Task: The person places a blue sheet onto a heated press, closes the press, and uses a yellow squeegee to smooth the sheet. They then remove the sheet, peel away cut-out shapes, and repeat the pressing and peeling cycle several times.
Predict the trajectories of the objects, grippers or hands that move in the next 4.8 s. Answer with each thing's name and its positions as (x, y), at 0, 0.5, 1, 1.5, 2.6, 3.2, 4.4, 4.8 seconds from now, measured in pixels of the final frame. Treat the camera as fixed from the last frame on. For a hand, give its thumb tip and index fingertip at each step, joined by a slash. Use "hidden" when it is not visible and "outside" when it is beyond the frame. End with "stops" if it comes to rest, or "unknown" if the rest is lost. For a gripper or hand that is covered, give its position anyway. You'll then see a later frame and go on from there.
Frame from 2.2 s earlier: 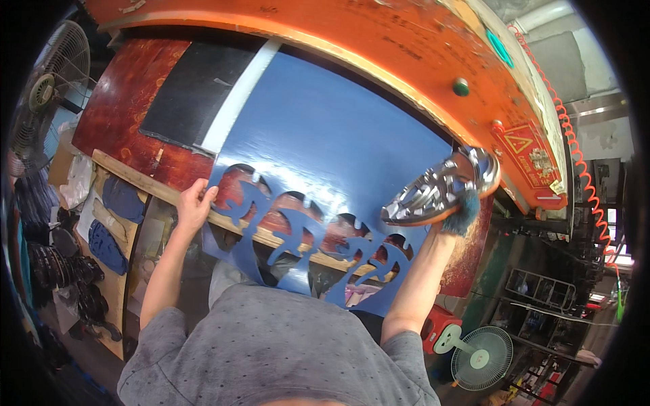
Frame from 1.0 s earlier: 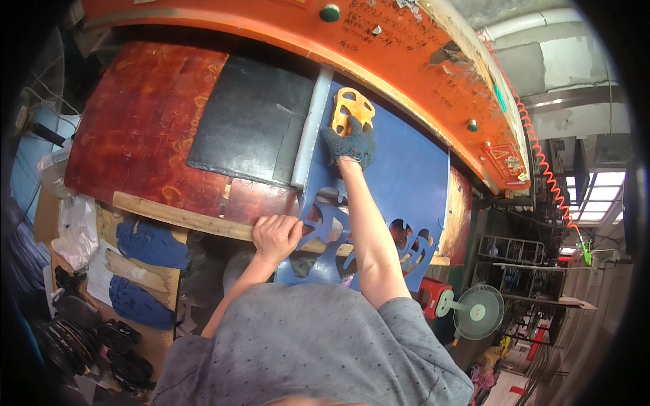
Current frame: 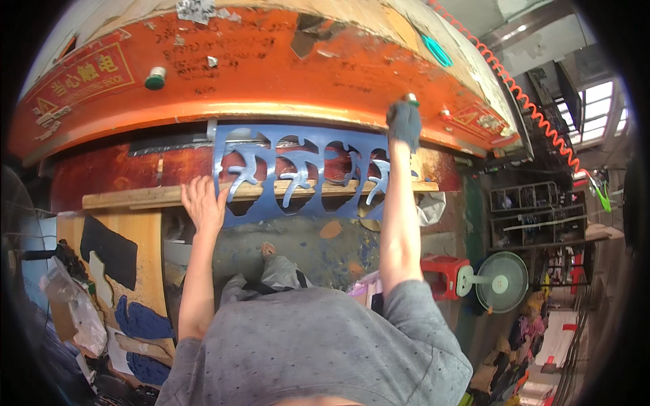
yellow cutting die: hidden hidden hidden (251, 139) (324, 191) (360, 240) (295, 194) (299, 184)
large blue sheet: (303, 168) (314, 166) (313, 163) (308, 186) (311, 214) stops
red sliding press table with wooden rail: (254, 171) (249, 153) (242, 153) (218, 204) (225, 266) (231, 266) (231, 266) (220, 262)
blue cut-out piece: hidden hidden hidden hidden (263, 179) (273, 172) (196, 199) (196, 199)
left hand: (226, 189)/(211, 178) (227, 168)/(213, 160) (223, 174)/(216, 165) (231, 234)/(220, 229) (234, 299)/(230, 301) (272, 174)/(274, 161) (205, 294)/(206, 289) (211, 290)/(210, 285)
right hand: (401, 104)/(393, 114) (281, 246)/(277, 241) (300, 234)/(298, 232) (260, 136)/(285, 118) (334, 179)/(332, 155) (379, 242)/(366, 202) (289, 198)/(316, 163) (280, 185)/(311, 157)

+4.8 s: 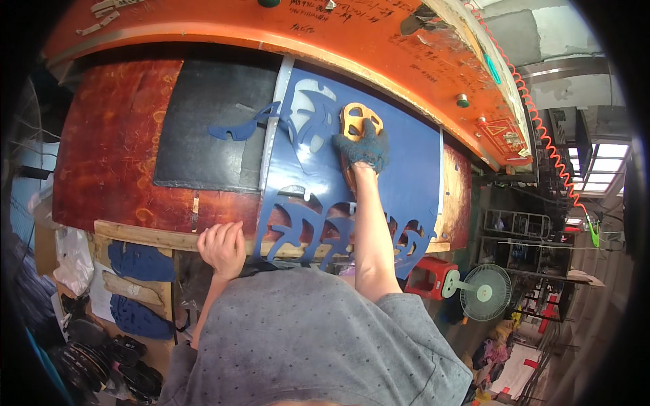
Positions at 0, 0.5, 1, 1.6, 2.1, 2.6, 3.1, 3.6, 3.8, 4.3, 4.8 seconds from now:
yellow cutting die: (360, 140) (374, 106) (374, 106) (374, 106) (374, 106) (374, 106) (374, 106) (368, 163) (405, 183) (443, 220) (400, 168)
large blue sheet: (350, 171) (353, 155) (347, 130) (357, 132) (357, 136) (352, 160) (357, 173) (357, 183) (353, 183) (357, 183) (351, 184)
red sliding press table with wooden rail: (256, 201) (268, 170) (298, 123) (301, 113) (294, 115) (281, 162) (270, 224) stops
left hand: (238, 229)/(239, 223) (239, 180)/(239, 174) (256, 120)/(251, 107) (256, 114)/(249, 102) (259, 128)/(248, 118) (239, 188)/(230, 182) (266, 182)/(265, 174) (335, 174)/(329, 146) (332, 174)/(327, 146) (382, 184)/(389, 167) (268, 210)/(266, 198)
right hand: (335, 138)/(367, 122) (406, 117)/(404, 121) (443, 122)/(432, 128) (316, 210)/(315, 203) (354, 208)/(349, 209) (420, 160)/(420, 157) (407, 165)/(418, 158) (355, 136)/(377, 126) (415, 159)/(404, 144) (457, 211)/(447, 186) (385, 149)/(406, 141)

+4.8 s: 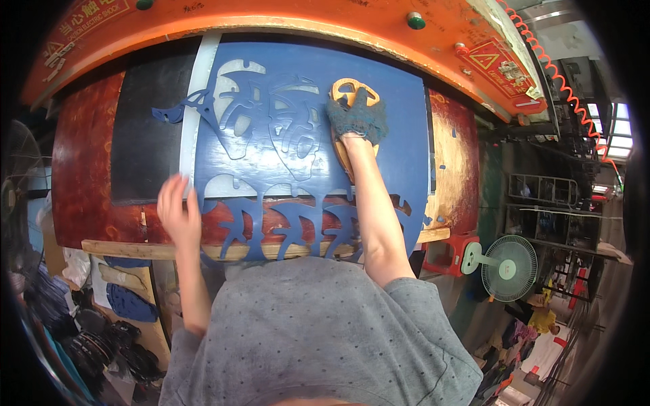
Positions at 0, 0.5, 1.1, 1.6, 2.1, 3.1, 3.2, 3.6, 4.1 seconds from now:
yellow cutting die: (354, 122) (350, 121) (352, 61) hidden hidden (351, 90) (352, 97) (355, 106) (371, 91)
large blue sheet: (313, 150) (313, 150) (310, 110) (312, 98) (315, 97) (310, 134) (312, 135) (317, 136) (326, 123)
red sliding press table with wooden rail: (259, 205) (256, 214) (267, 123) (265, 100) (270, 88) (258, 170) (260, 177) (264, 184) (264, 184)
left hand: (194, 190)/(189, 179) (202, 236)/(201, 232) (208, 137)/(196, 130) (207, 102)/(195, 95) (208, 100)/(198, 91) (211, 211)/(195, 199) (211, 220)/(194, 207) (196, 221)/(178, 204) (303, 123)/(303, 94)
right hand: (333, 103)/(365, 90) (372, 158)/(380, 149) (417, 43)/(411, 49) (350, 171)/(350, 174) (327, 186)/(327, 187) (346, 67)/(357, 65) (335, 74)/(344, 73) (328, 111)/(363, 92) (365, 80)/(379, 70)

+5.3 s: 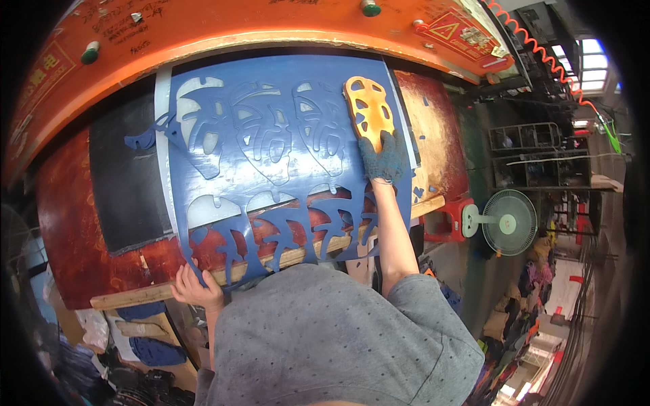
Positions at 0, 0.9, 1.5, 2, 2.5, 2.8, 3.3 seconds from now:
yellow cutting die: (370, 116) (363, 128) (363, 128) (363, 128) (363, 128) (363, 128) (365, 145)
large blue sheet: (289, 167) (277, 182) (280, 145) (282, 141) (285, 164) (283, 187) (288, 199)
red sliding press table with wooden rail: (254, 223) (250, 194) (246, 141) (244, 120) (245, 152) (250, 185) (259, 225)
left hand: (203, 271)/(191, 261) (189, 242)/(181, 237) (169, 184)/(157, 180) (171, 178)/(156, 173) (190, 227)/(174, 220) (200, 258)/(188, 257) (206, 295)/(199, 292)
right hand: (361, 144)/(385, 135) (346, 119)/(349, 112) (309, 226)/(309, 225) (304, 245)/(307, 240) (336, 235)/(336, 226) (358, 163)/(384, 144) (345, 133)/(376, 108)

